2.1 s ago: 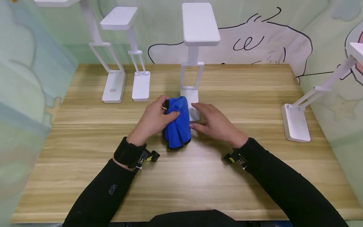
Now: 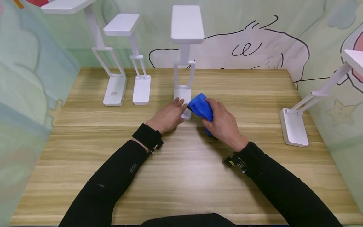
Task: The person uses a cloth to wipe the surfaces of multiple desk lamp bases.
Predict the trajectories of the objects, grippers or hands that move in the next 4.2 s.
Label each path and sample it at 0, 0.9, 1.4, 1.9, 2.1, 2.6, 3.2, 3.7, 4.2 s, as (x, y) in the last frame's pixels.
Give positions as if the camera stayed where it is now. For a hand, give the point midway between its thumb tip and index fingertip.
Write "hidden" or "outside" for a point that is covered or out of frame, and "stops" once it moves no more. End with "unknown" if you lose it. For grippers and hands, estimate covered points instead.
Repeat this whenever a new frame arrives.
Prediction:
blue cloth: (202, 108) (200, 109) (200, 109) (197, 108) (189, 111) (172, 121) (171, 123) (171, 123) hidden
large white folding desk lamp: (184, 62) (172, 50) stops
left hand: (189, 112) (181, 99) (181, 99) (194, 102) (193, 101) (177, 107) (175, 109) (176, 110) unknown
right hand: (208, 109) (207, 110) (207, 109) (203, 107) (196, 110) (242, 106) (279, 119) (270, 118) unknown

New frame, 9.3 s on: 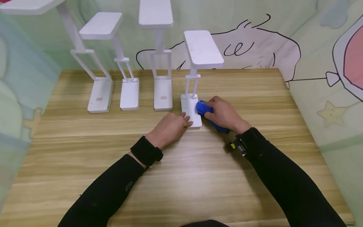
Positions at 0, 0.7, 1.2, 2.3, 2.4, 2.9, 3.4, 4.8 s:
blue cloth: (205, 110) (197, 110) (195, 106) (197, 109) (195, 109) (198, 113) (199, 125) (205, 105)
left hand: (194, 123) (189, 118) stops
right hand: (208, 108) (199, 113) (197, 108) (200, 110) (198, 111) (200, 115) (201, 123) (204, 100)

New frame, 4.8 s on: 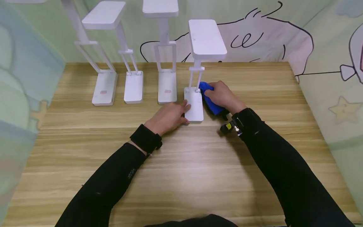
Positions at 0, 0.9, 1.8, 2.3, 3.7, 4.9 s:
blue cloth: (210, 100) (199, 135) (196, 119) (195, 128) (198, 101) (188, 119)
left hand: (194, 113) (194, 113) (193, 113) (193, 113) (194, 114) (193, 106)
right hand: (209, 94) (204, 134) (200, 120) (200, 129) (200, 101) (193, 113)

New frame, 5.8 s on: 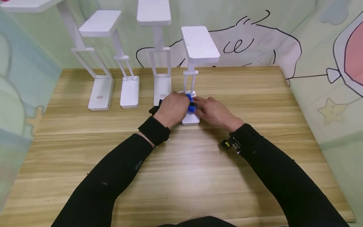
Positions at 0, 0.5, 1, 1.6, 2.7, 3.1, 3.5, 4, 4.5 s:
blue cloth: (189, 104) (189, 107) (175, 116) (179, 111) (189, 130) (188, 129) (172, 123) (182, 127) hidden
small white folding desk lamp: (191, 73) (194, 75) (195, 76) (196, 75) (197, 75) (199, 73) (200, 74) (199, 73) hidden
left hand: (188, 105) (188, 108) (177, 111) (185, 100) (193, 131) (188, 130) (182, 113) (193, 115) unknown

